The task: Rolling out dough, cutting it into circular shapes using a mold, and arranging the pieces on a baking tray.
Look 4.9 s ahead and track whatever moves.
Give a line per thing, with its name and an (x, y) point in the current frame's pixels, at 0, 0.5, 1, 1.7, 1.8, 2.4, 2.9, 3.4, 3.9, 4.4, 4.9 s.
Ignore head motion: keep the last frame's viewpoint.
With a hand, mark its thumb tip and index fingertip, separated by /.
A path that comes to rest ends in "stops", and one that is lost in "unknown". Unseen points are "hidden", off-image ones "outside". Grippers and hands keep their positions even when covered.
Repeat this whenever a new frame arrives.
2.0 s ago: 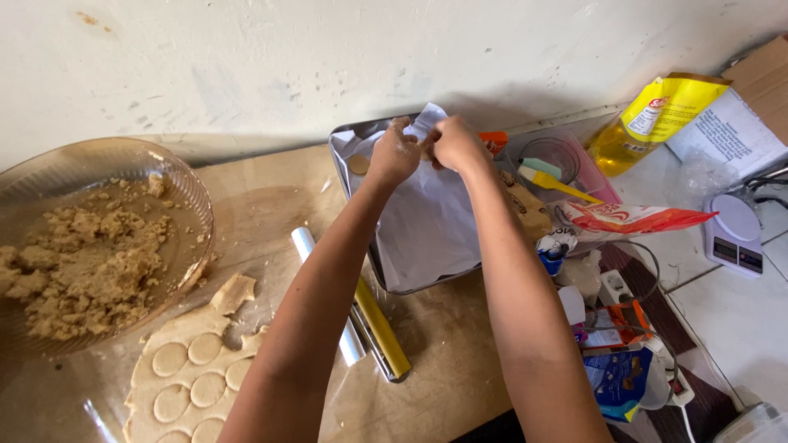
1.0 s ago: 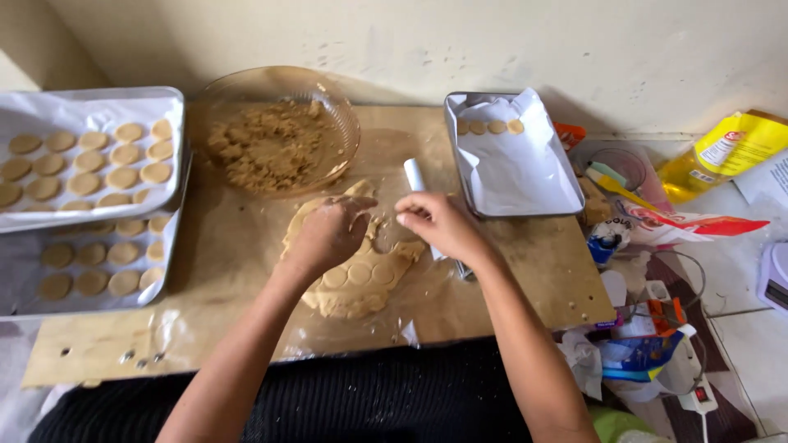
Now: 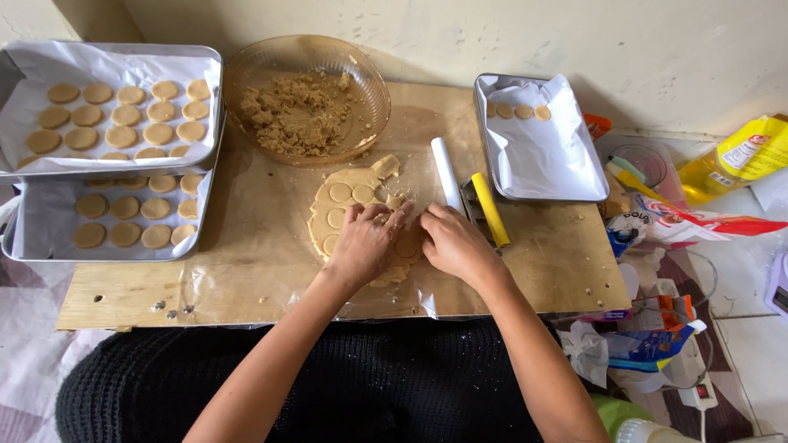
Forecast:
round dough cutout: (408, 246) (408, 246) (408, 246) (408, 246) (408, 246) (408, 246) (399, 248) (401, 246) (419, 215) (510, 141) (505, 123)
ragged lump of scrap dough: hidden hidden hidden hidden hidden (405, 229) (398, 228) (445, 254) stops
left hand: (392, 239)/(408, 209) (387, 245)/(399, 227) (395, 250)/(400, 233) (400, 226)/(401, 219) (408, 224)/(407, 218) (383, 236)/(391, 231) (372, 230)/(393, 221) (371, 227)/(391, 218) (406, 209)/(419, 195) (499, 132)/(506, 125) (497, 123)/(493, 122)
right hand: (430, 242)/(423, 236) (428, 249)/(425, 239) (425, 247)/(418, 241) (423, 251)/(421, 245) (422, 246)/(423, 246) (413, 253)/(406, 242) (398, 259)/(403, 246) (397, 258)/(402, 249) (414, 221)/(411, 208) (513, 140)/(514, 135) (495, 118)/(503, 116)

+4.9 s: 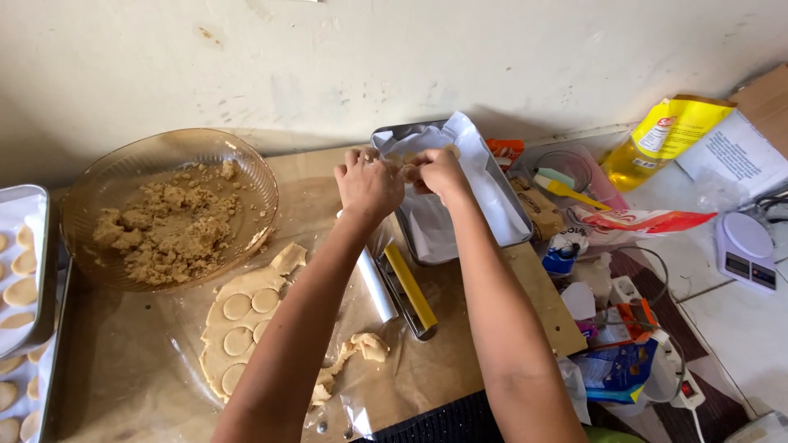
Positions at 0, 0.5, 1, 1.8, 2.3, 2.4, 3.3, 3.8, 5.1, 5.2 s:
curved strip of scrap dough: (283, 262) (283, 262) (283, 262) (283, 262) (283, 262) (283, 262) (283, 262) (283, 262) (266, 268) (266, 268)
left hand: (399, 178)/(396, 175) (401, 197)/(395, 174) (401, 198)/(393, 171) (401, 199)/(393, 169) (402, 201)/(394, 171) (401, 197)/(396, 170) (269, 299)/(280, 287) (243, 308)/(247, 269) (233, 306)/(242, 272) (225, 311)/(241, 273)
right hand: (398, 171)/(407, 164) (393, 172)/(400, 169) (400, 171)/(403, 164) (416, 159)/(410, 155) (404, 163)/(405, 156) (411, 158)/(411, 148) (309, 291)/(297, 289) (300, 280)/(282, 270) (256, 284)/(263, 276) (266, 279)/(274, 270)

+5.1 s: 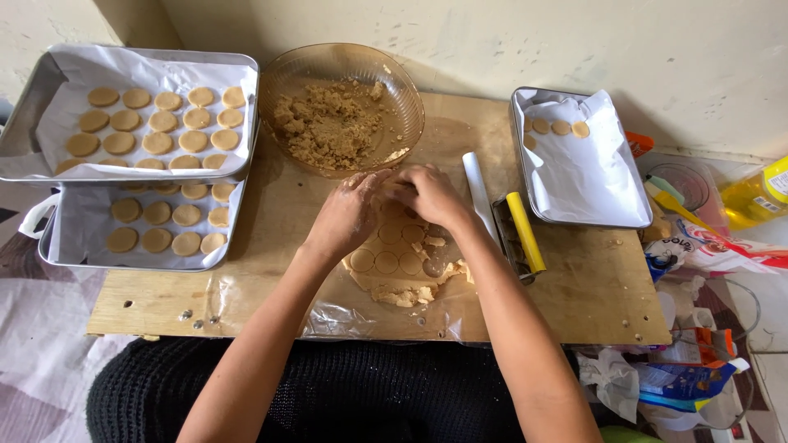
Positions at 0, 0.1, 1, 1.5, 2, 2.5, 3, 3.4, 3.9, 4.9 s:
round dough cutout: hidden hidden hidden hidden (388, 196) (397, 202) (463, 164) (566, 128) (554, 142) (548, 143)
curved strip of scrap dough: (400, 182) (399, 183) (428, 178) stops
left hand: (376, 202)/(389, 177) (369, 204)/(387, 178) (368, 205)/(379, 189) (372, 211)/(382, 180) (364, 207)/(379, 173) (362, 203)/(388, 171) (435, 178)/(452, 148) (542, 134)/(556, 116) (551, 125)/(552, 112) (548, 133)/(563, 112)
right hand: (389, 193)/(393, 189) (397, 192)/(402, 188) (409, 208)/(401, 208) (409, 211)/(395, 201) (387, 221)/(383, 208) (391, 205)/(389, 190) (460, 163)/(457, 146) (562, 124)/(568, 113) (540, 137)/(549, 133) (557, 145)/(553, 131)

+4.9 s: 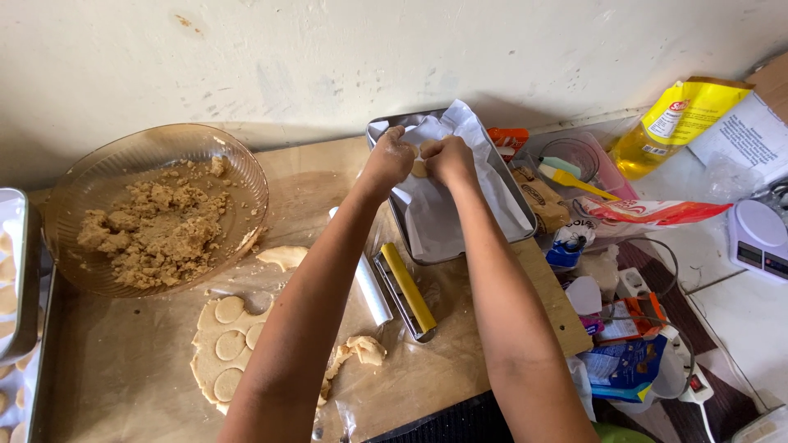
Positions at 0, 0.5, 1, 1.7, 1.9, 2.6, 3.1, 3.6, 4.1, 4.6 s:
round dough cutout: (229, 309) hidden hidden hidden hidden (209, 313) (214, 304) (353, 218) (445, 157) (445, 166)
left hand: (408, 165)/(417, 137) (374, 166)/(386, 131) (220, 297)/(246, 273) (210, 332)/(213, 292) (206, 335)/(207, 300) (184, 336)/(198, 293) (188, 330)/(200, 289) (340, 225)/(346, 199) (422, 162)/(423, 133) (426, 172)/(431, 135)
right hand: (430, 167)/(422, 153) (413, 140)/(410, 125) (273, 274)/(260, 266) (265, 300)/(259, 300) (258, 302)/(251, 300) (243, 311)/(245, 305) (209, 301)/(221, 286) (356, 213)/(356, 198) (439, 158)/(444, 147) (433, 163)/(436, 156)

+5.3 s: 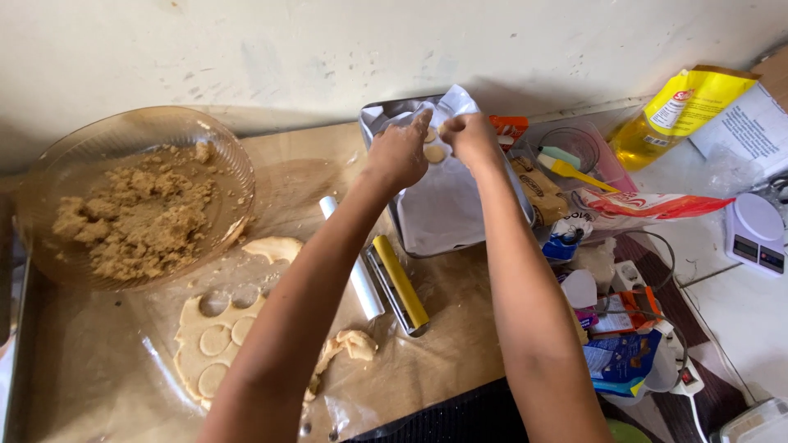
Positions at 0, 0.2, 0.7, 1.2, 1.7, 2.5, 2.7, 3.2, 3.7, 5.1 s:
left hand: (417, 150)/(424, 112) (386, 153)/(400, 117) (219, 304)/(230, 281) (265, 305)/(261, 294) (258, 312)/(262, 306) (247, 286)/(247, 276) (245, 290)/(253, 276) (250, 321)/(259, 314) (248, 315)/(255, 300) (250, 313)/(258, 306)
right hand: (442, 134)/(445, 122) (400, 128)/(394, 115) (265, 290)/(247, 278) (292, 306)/(283, 298) (290, 310)/(288, 301) (266, 281)/(249, 256) (285, 306)/(271, 299) (288, 310)/(273, 312) (286, 320)/(276, 320) (261, 335)/(272, 320)

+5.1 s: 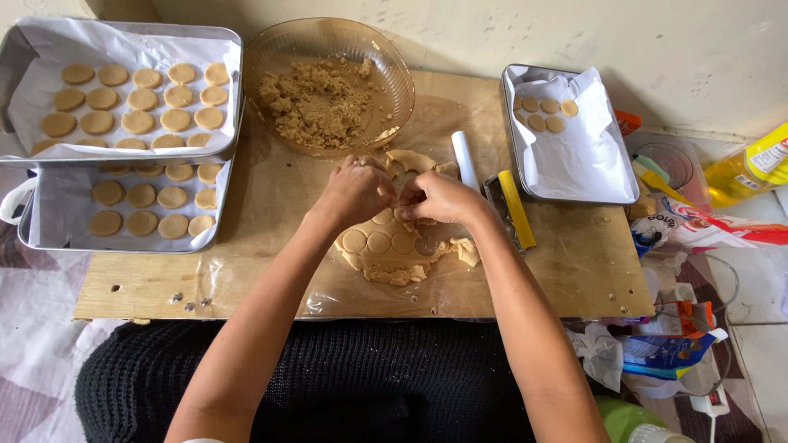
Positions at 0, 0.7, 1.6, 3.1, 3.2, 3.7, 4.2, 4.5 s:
left hand: (392, 200)/(394, 199) (395, 185)/(396, 184) (395, 184)/(401, 179) (380, 197)/(386, 195) (370, 196)/(376, 195) (366, 188)/(365, 190) (361, 191)/(367, 189) (371, 192)/(370, 187)
right hand: (398, 218)/(403, 213) (394, 225)/(401, 215) (398, 221)/(404, 211) (397, 222)/(398, 212) (408, 211)/(404, 214) (399, 200)/(391, 203) (393, 200)/(384, 207) (401, 201)/(395, 210)

